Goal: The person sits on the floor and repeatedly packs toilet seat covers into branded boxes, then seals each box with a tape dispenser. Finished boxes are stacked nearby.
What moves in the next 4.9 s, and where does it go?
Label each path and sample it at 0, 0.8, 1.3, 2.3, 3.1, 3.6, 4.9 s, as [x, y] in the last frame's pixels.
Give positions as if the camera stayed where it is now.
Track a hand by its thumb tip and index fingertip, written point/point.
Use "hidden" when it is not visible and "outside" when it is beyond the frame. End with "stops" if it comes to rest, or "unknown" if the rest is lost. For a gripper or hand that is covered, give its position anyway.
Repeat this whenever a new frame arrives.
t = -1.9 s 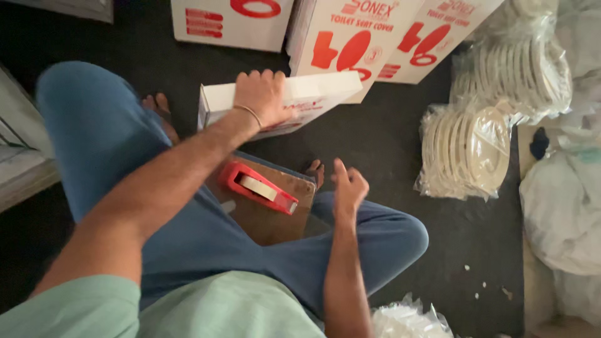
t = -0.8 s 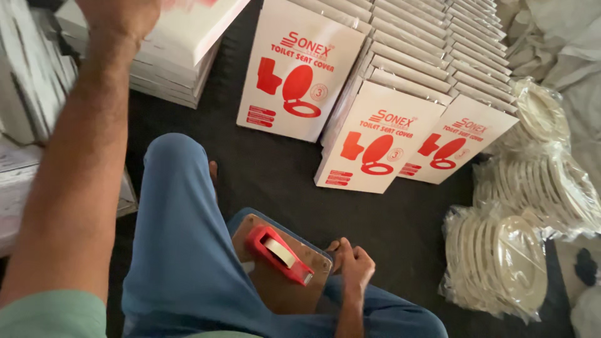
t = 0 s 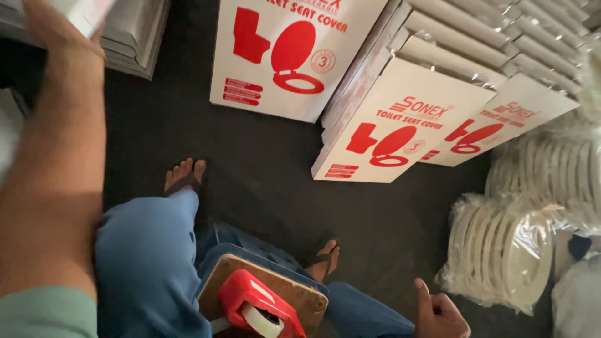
white Sonex toilet seat cover box: [70, 9] [74, 19] [88, 16] outside stops
white Sonex toilet seat cover box: [286, 47] [286, 47] [286, 47] [276, 96] [268, 234] [289, 224] [283, 214]
left hand: outside [125, 48]/[49, 27] [118, 40]/[61, 21] [278, 84]/[273, 82] [281, 258]/[285, 239] [288, 230]/[272, 219] [225, 148]/[236, 163]
right hand: [419, 288]/[423, 309] [408, 298]/[413, 311] [406, 303]/[414, 321] [406, 282]/[410, 303] [336, 301]/[337, 293] [299, 254]/[299, 253] [394, 237]/[389, 234]

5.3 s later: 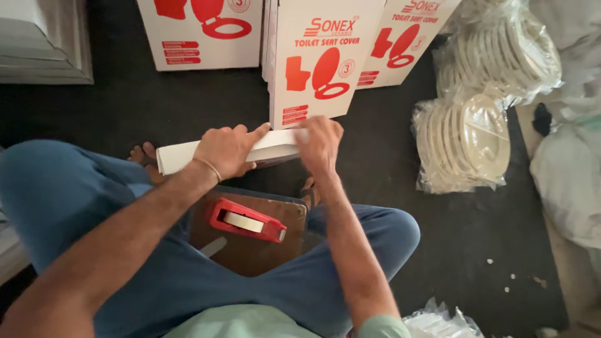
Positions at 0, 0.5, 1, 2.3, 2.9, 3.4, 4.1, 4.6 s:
white Sonex toilet seat cover box: [246, 152] [256, 162] [249, 156] [258, 160] [261, 164] [254, 150] hidden hidden
left hand: [253, 170]/[265, 126] [257, 160]/[271, 137] [250, 161]/[247, 135] [240, 188]/[257, 145] [240, 167]/[261, 144] [269, 151]/[291, 122] unknown
right hand: [289, 138]/[300, 128] [275, 169]/[274, 138] [264, 166]/[272, 135] [265, 178]/[252, 159] [292, 166]/[284, 155] [329, 128]/[330, 120] [273, 217]/[269, 208] [295, 187]/[296, 186]

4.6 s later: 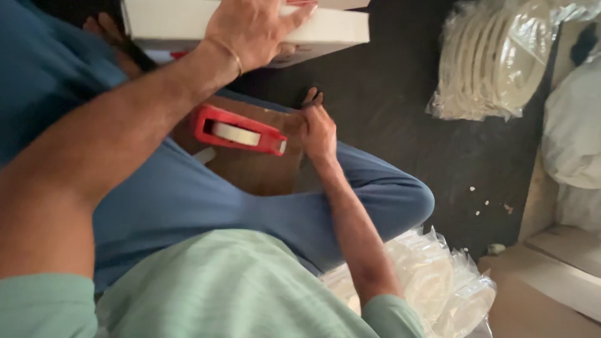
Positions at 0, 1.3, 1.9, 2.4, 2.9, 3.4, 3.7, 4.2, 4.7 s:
white Sonex toilet seat cover box: hidden hidden [288, 21] [247, 13] outside outside outside outside outside
right hand: [301, 116]/[303, 115] [291, 145]/[294, 146] [268, 30]/[266, 40] [316, 78]/[327, 99] [340, 105]/[344, 120] [349, 104]/[354, 116] [395, 86]/[398, 100] [389, 77]/[394, 93] [383, 79]/[388, 92]

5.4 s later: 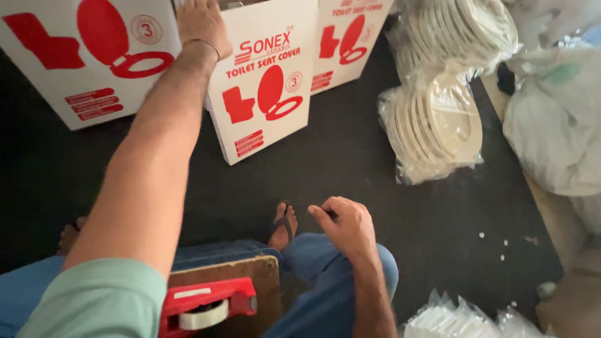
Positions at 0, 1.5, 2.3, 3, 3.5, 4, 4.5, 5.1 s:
white Sonex toilet seat cover box: [263, 84] [214, 217] [209, 221] [213, 200] [215, 195] [216, 192] [215, 201] [212, 198]
left hand: [227, 27]/outside [150, 237]/[156, 225] [222, 285]/[174, 282] [164, 204]/[143, 209] [105, 189]/[81, 195] [121, 194]/[98, 177] [150, 209]/[145, 198] [231, 237]/[243, 195]
right hand: [313, 208]/[324, 212] [288, 256]/[277, 256] [254, 267]/[261, 254] [283, 224]/[293, 221] [313, 194]/[314, 196] [306, 194]/[317, 184] [319, 194]/[311, 195] [321, 208]/[324, 201]

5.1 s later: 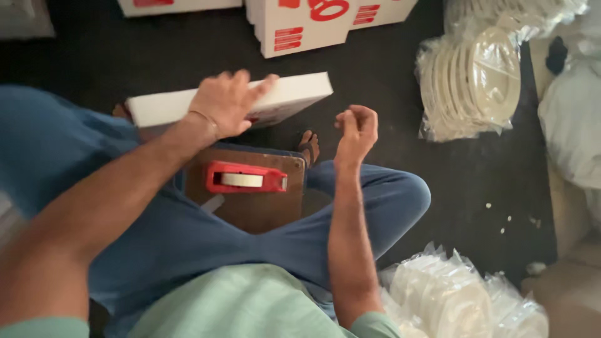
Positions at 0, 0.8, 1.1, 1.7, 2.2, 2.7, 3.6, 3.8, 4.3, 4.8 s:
white Sonex toilet seat cover box: [235, 105] [226, 91] [229, 93] [226, 91] [259, 69] [266, 58] [256, 71] [246, 69] [76, 4] outside
left hand: [261, 116]/[282, 74] [260, 99]/[267, 59] [264, 103]/[276, 65] [253, 102]/[279, 67] [236, 91]/[232, 38] [242, 90]/[236, 49] [248, 54]/[241, 61] [270, 76]/[243, 50] unknown
right hand: [345, 115]/[348, 109] [286, 183]/[292, 183] [289, 136]/[289, 136] [274, 106]/[280, 115] [270, 186]/[274, 183] [292, 140]/[289, 141] [274, 105]/[294, 113] [315, 126]/[330, 137] [330, 141]/[340, 152] [330, 144]/[339, 155]

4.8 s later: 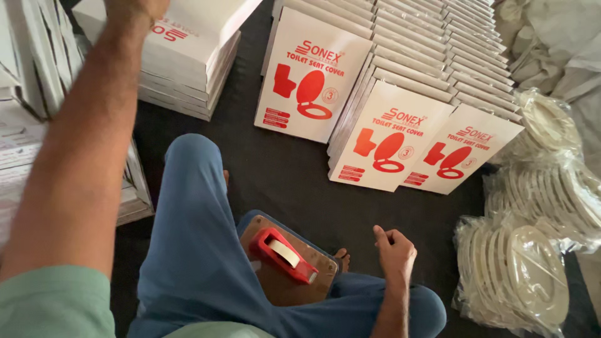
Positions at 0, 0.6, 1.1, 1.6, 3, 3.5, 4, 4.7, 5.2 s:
white Sonex toilet seat cover box: [178, 21] [163, 16] [157, 28] [165, 23] hidden hidden hidden hidden hidden
white Sonex toilet seat cover box: [390, 139] [390, 139] [390, 139] [390, 139] [390, 139] [390, 139] [390, 139] [429, 125] [402, 183]
red tape dispenser: [285, 255] [285, 255] [285, 255] [285, 255] [285, 255] [282, 252] [304, 223] [292, 220] [292, 220]
blue plastic stool with wooden top: [285, 261] [285, 261] [285, 261] [285, 261] [285, 261] [278, 257] [297, 231] [294, 236] [294, 236]
left hand: [178, 17]/outside [176, 43]/[175, 53] [173, 18]/[165, 35] [167, 26]/[158, 45] [261, 73]/[250, 67] [329, 146]/[325, 140] [297, 125]/[293, 120] [370, 94]/[373, 81] [292, 135]/[297, 133]
right hand: [377, 228]/[380, 241] [368, 223]/[373, 237] [363, 217]/[369, 228] [362, 214]/[367, 221] [341, 222]/[344, 226] [296, 245]/[300, 226] [316, 215]/[319, 197] [354, 194]/[359, 185] [385, 189]/[399, 184]

